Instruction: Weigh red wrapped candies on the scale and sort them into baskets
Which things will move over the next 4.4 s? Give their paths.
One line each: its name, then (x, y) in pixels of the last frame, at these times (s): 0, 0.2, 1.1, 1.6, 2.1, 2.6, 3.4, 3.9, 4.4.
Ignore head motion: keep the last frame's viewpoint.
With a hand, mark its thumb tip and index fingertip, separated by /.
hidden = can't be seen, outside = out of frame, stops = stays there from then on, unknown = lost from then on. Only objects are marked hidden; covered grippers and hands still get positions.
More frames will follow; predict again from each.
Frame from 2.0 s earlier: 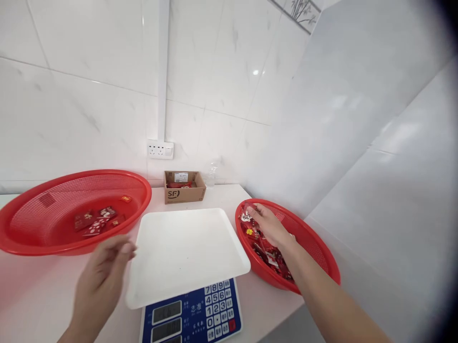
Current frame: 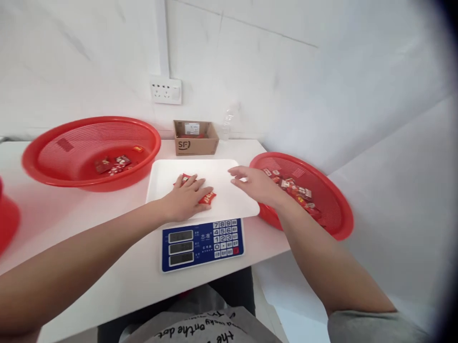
red and white candy: hidden hidden hidden (268, 175) (273, 175) (207, 184) (208, 180) stops
left hand: (211, 203)/(213, 188) (212, 203)/(213, 188) (205, 200)/(206, 189) (199, 206)/(200, 191) (189, 205)/(193, 189) (195, 216)/(200, 198) (213, 204)/(214, 185) (211, 205)/(213, 182) (190, 215)/(197, 193)
right hand: (234, 180)/(229, 172) (271, 176)/(267, 170) unknown

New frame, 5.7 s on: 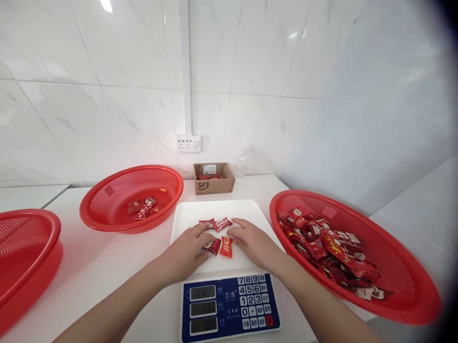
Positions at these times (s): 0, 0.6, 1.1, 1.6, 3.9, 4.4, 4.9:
dark red candy packet with white lettering: (213, 246) hidden hidden hidden (212, 235) stops
small orange-red candy: (227, 247) (225, 234) (225, 234) (229, 239) stops
left hand: (210, 253)/(218, 244) (231, 239)/(234, 216) (235, 244)/(230, 218) (242, 250)/(239, 218) (49, 228)/(82, 217) (135, 226)/(145, 218) (206, 235)/(204, 212)
right hand: (234, 239)/(224, 235) (246, 235)/(237, 227) (275, 234)/(268, 226) (311, 248)/(304, 238) unknown

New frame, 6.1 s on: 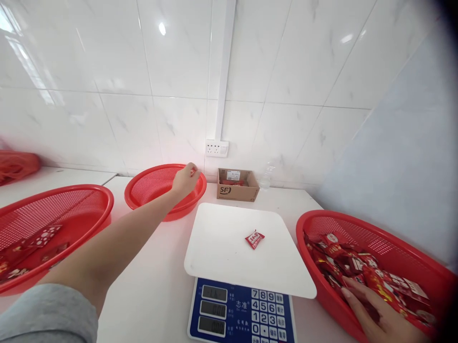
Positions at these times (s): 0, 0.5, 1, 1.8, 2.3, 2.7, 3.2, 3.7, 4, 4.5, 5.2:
dark red candy packet with white lettering: hidden hidden hidden hidden hidden hidden (224, 235) (220, 234) (221, 241) (231, 243) (229, 244)
small orange-red candy: hidden hidden hidden hidden (352, 252) (331, 230) (251, 230) (230, 228) (234, 226) stops
red candy packet with white picture: hidden hidden hidden hidden hidden hidden (244, 249) (257, 240) (254, 241) (245, 246) (248, 245)
left hand: (199, 171)/(199, 174) (247, 217)/(244, 212) (223, 204)/(230, 206) (181, 228)/(180, 223) (180, 228)/(180, 223) (181, 229)/(180, 223) (220, 229)/(223, 221) (215, 227)/(218, 221) (217, 231)/(222, 224) (233, 246)/(237, 239) (232, 256)/(233, 242)

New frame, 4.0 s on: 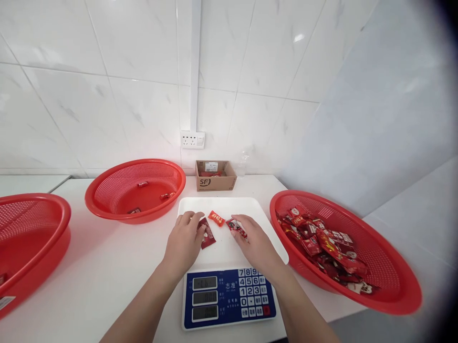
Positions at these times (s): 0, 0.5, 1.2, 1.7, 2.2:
dark red candy packet with white lettering: (206, 233) (216, 234) stops
red candy packet with white picture: (237, 228) (230, 235) (233, 232) stops
left hand: (201, 225)/(205, 218) (219, 237)/(221, 229) (218, 246)/(218, 232) (216, 247)/(215, 233) (222, 247)/(225, 243)
right hand: (235, 230)/(229, 217) (244, 238)/(236, 226) (302, 239)/(300, 235) (283, 218)/(283, 214) (279, 215)/(269, 201)

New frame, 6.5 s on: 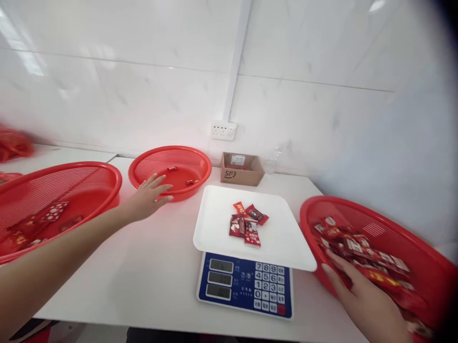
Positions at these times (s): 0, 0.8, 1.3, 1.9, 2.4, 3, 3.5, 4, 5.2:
dark red candy packet with white lettering: (237, 226) (240, 226) (237, 230) (233, 229) (226, 226) (226, 226) (225, 226) (233, 223) (237, 226)
small orange-red candy: (240, 208) (242, 206) hidden hidden (222, 202) (229, 211) (232, 218) hidden hidden
red candy packet with white picture: (252, 232) (248, 233) (245, 224) (256, 219) (270, 221) (264, 228) (262, 233) (259, 238) (265, 228)
red candy with dark center: (256, 214) (253, 213) (252, 210) (251, 222) (250, 224) (250, 224) (246, 224) (247, 220) (247, 230)
left hand: (172, 197)/(172, 188) (246, 233)/(253, 222) (247, 227)/(253, 214) (242, 212)/(248, 215) (231, 205)/(234, 197) (234, 218)/(240, 199) (233, 222)/(235, 219) (235, 218)/(236, 211) (250, 236)/(249, 213)
right hand: (327, 267)/(326, 253) (255, 235)/(253, 214) (257, 228)/(246, 210) (265, 225)/(252, 209) (275, 228)/(265, 213) (264, 238)/(259, 220) (251, 247)/(244, 228) (260, 246)/(247, 233) (265, 229)/(256, 224)

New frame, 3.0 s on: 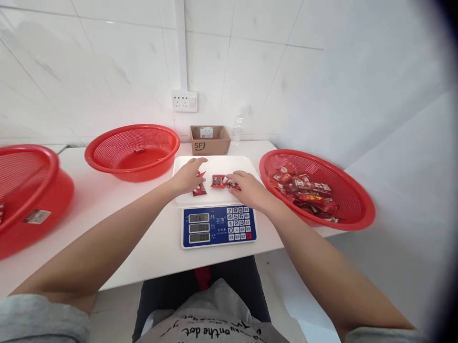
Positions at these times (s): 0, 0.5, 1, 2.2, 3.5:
dark red candy packet with white lettering: (200, 191) (199, 190) (206, 186) (208, 185) (203, 175)
small orange-red candy: (200, 175) (202, 180) hidden hidden (210, 169)
red candy packet with white picture: (232, 183) (230, 187) (227, 191) (231, 182) (223, 175)
left hand: (203, 178)/(207, 162) (202, 182)/(205, 180) (204, 178)/(206, 174) (218, 188)/(216, 172) (192, 173)/(190, 178)
right hand: (230, 188)/(225, 176) (220, 197)/(214, 185) (227, 194)/(216, 188) (231, 181)/(224, 180) (248, 180)/(242, 174)

